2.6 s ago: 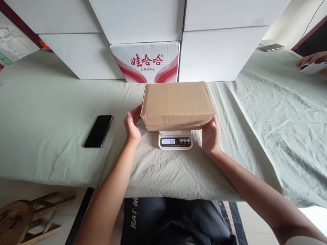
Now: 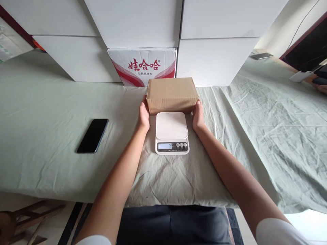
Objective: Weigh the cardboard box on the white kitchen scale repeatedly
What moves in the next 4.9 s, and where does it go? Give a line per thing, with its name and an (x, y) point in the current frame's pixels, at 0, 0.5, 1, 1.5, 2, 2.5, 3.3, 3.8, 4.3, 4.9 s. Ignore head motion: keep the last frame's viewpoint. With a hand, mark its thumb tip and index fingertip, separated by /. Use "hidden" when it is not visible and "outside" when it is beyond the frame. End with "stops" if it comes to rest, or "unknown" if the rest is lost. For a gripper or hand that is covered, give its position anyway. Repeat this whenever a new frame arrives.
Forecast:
brown cardboard box: (172, 95) (172, 95) (177, 91) (174, 110) (176, 110) (174, 110) (174, 110) (174, 110) (177, 104) (172, 92)
left hand: (141, 100)/(149, 96) (141, 102)/(150, 101) (130, 120)/(143, 109) (128, 127)/(139, 118) (131, 127)/(141, 118) (118, 119)/(127, 115) (123, 110)/(125, 125) (123, 116)/(133, 118) (135, 125)/(149, 112) (137, 96)/(150, 90)

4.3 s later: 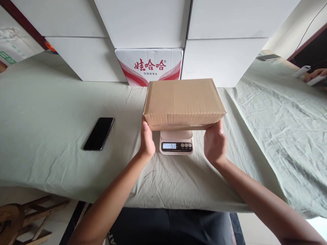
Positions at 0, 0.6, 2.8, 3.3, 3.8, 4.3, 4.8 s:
brown cardboard box: (183, 104) (177, 92) (177, 93) (177, 93) (176, 87) (179, 108) (181, 111)
left hand: (141, 123)/(155, 111) (143, 95)/(155, 89) (137, 98)/(144, 92) (142, 95)/(150, 93) unknown
right hand: (221, 127)/(209, 110) (201, 99)/(197, 94) unknown

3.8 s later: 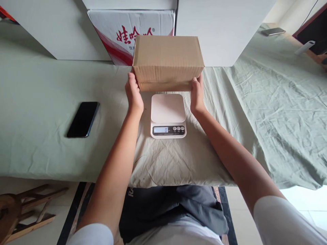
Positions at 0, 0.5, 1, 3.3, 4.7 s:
brown cardboard box: (168, 63) (171, 87) (173, 91) stops
right hand: (196, 77)/(190, 67) (199, 114)/(199, 94) (200, 111)/(199, 96) (213, 101)/(204, 102) (211, 105)/(203, 104)

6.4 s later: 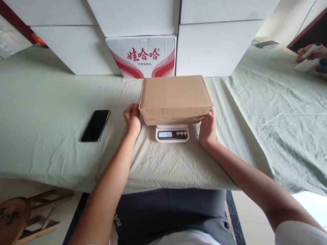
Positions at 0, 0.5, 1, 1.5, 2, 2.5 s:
brown cardboard box: (175, 100) (175, 100) (175, 100) (176, 80) (174, 83) (172, 84)
left hand: (138, 103)/(134, 115) (138, 102)/(134, 115) (133, 101)/(137, 112) (140, 92)/(150, 93) unknown
right hand: (209, 110)/(202, 112) (209, 110)/(202, 112) (209, 111)/(203, 112) (210, 93)/(200, 90) (199, 89)/(195, 91) (198, 90)/(198, 88)

